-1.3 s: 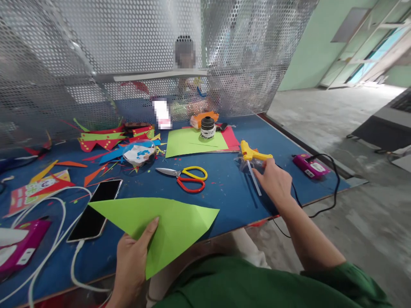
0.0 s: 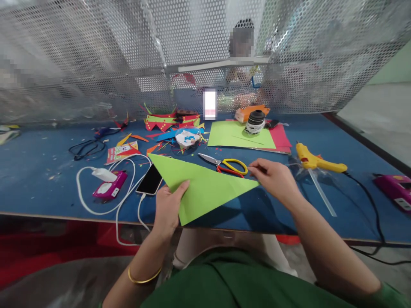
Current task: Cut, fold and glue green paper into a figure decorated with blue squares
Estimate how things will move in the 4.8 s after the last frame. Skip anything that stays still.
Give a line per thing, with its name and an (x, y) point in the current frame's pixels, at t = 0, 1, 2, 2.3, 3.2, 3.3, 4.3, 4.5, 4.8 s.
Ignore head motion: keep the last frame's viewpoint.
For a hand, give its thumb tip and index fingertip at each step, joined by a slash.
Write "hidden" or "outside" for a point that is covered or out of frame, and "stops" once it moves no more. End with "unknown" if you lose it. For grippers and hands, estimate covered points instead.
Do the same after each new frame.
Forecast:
green paper triangle: (200, 187) (209, 176) (229, 146) (231, 200) (222, 195) (223, 194) (224, 189) (223, 191) (221, 192)
left hand: (194, 181)/(190, 177) (209, 173)/(207, 169) (201, 172)/(204, 168) (197, 201)/(207, 199) (198, 214)/(196, 212) (197, 214)/(196, 214) (195, 211)/(195, 217) stops
right hand: (246, 170)/(245, 173) (235, 176)/(233, 165) (229, 161)/(227, 157) (235, 194)/(229, 196) (235, 206)/(230, 205) (236, 205)/(231, 204) (233, 200)/(239, 206) stops

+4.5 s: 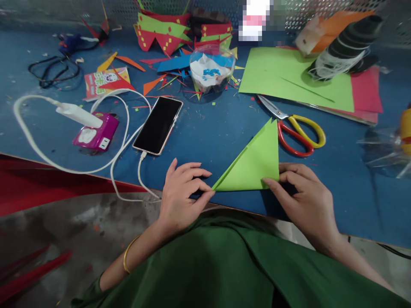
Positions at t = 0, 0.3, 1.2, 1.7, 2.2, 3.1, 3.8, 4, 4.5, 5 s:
left hand: (211, 187)/(210, 196) (214, 187)/(211, 196) (211, 186)/(207, 196) (204, 182)/(207, 192) (215, 186)/(210, 194) (211, 184)/(207, 195) (216, 188)/(238, 178) (215, 189)/(241, 180) (218, 189)/(242, 181) (220, 190)/(242, 180)
right hand: (267, 179)/(274, 187) (267, 178)/(274, 186) (266, 178)/(276, 186) (264, 178)/(276, 186) (263, 178)/(275, 187) (263, 177)/(275, 188) (269, 175)/(270, 184) (270, 176)/(269, 181) (258, 201)/(242, 183) (248, 212)/(246, 186)

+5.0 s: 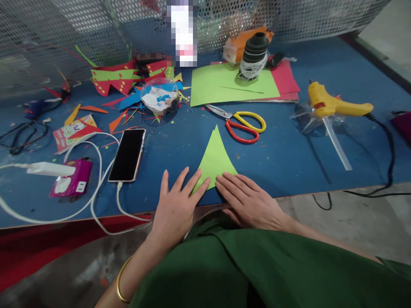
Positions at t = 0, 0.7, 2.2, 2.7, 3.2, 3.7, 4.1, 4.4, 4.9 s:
green paper triangle: (215, 161) (215, 162) (212, 164) (210, 167) (217, 127) (208, 132) (218, 94) (215, 107) (204, 113)
left hand: (194, 196)/(211, 180) (201, 205)/(211, 189) (199, 160)/(196, 147) (220, 135)/(211, 135) (210, 85)/(194, 94) (224, 106)/(223, 110) (221, 115)/(217, 109) (205, 98)/(207, 98) (184, 98)/(185, 89)
right hand: (223, 206)/(215, 184) (224, 204)/(218, 184) (222, 191)/(218, 185) (226, 189)/(217, 183) (234, 110)/(232, 116) (242, 103)/(233, 82) (248, 97)/(254, 114) (234, 111)/(246, 128) (225, 124)/(236, 140)

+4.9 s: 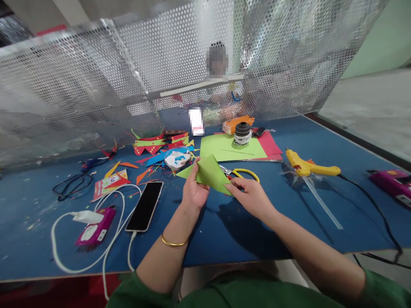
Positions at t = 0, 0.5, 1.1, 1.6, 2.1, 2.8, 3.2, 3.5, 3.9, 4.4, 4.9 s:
green paper triangle: (211, 175) (206, 167) (224, 192) (228, 184) (221, 174) (214, 189) (218, 190) (216, 188) (217, 188) (220, 190) (221, 195)
red and yellow scissors: (236, 175) (236, 175) (236, 175) (236, 175) (236, 175) (234, 180) (243, 182) (245, 182) (250, 196) (253, 198) (250, 199)
left hand: (198, 164)/(198, 158) (217, 170)/(212, 169) (217, 169)/(227, 175) (227, 188)/(225, 184) (233, 182)/(228, 177) (213, 169)/(211, 167) (213, 169)/(213, 168) (213, 169)/(213, 169) (214, 170)/(215, 169) (218, 173)/(217, 172) (221, 175)/(221, 175)
right hand: (226, 184)/(236, 196) (230, 181)/(229, 188) (254, 166)/(241, 168) (245, 157)/(238, 148) (237, 171)/(237, 171) (250, 186)/(238, 174) (247, 190)/(243, 173) (252, 196)/(248, 174) (255, 211)/(249, 184) (256, 210)/(248, 188) (253, 210)/(246, 188)

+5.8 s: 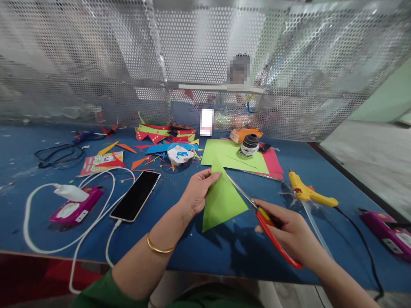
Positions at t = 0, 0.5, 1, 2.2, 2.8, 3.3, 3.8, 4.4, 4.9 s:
green paper triangle: (222, 200) (225, 203) (224, 204) (225, 210) (225, 210) (226, 213) (225, 213) (220, 197) (194, 183)
red and yellow scissors: (259, 212) (259, 214) (257, 216) (255, 215) (255, 216) (253, 213) (249, 212) (257, 199) (262, 198)
left hand: (227, 172)/(223, 174) (229, 176)/(225, 179) (230, 177)/(226, 181) (232, 178)/(228, 182) (229, 176)/(225, 181) (232, 181)/(229, 186) (232, 181)/(228, 185) (216, 165)/(211, 169) (192, 155)/(193, 158)
right hand: (254, 224)/(250, 202) (252, 223)/(249, 201) (250, 223)/(247, 204) (250, 223)/(244, 204) (252, 226)/(246, 205) (248, 220)/(241, 202) (244, 220)/(238, 201) (258, 202)/(262, 194) (223, 196)/(225, 192)

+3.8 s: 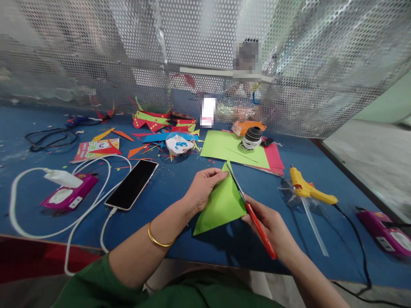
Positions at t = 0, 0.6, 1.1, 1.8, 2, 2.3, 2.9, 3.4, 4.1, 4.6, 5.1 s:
green paper triangle: (222, 205) (218, 190) (192, 174) (199, 181) (195, 176) (197, 178) (199, 179) (205, 182) (208, 182) (228, 181) (230, 183)
red and yellow scissors: (247, 206) (255, 193) (260, 192) stops
left hand: (231, 173)/(228, 178) (216, 156)/(211, 160) (191, 145)/(192, 148) (194, 151)/(198, 151) (191, 150)/(195, 149) (193, 151)/(197, 149) (194, 150)/(196, 152) (198, 154)/(203, 153) (198, 154)/(200, 155) (221, 174)/(226, 181) (220, 187)/(228, 196)
right hand: (241, 213)/(236, 195) (256, 196)/(260, 188) (221, 189)/(223, 185) (218, 186)/(216, 188) (218, 184)/(217, 181) (218, 188)/(215, 188) (220, 190)/(223, 195) (219, 175)/(220, 177) (209, 155)/(213, 162) (241, 176)/(241, 172) (244, 176)/(242, 173)

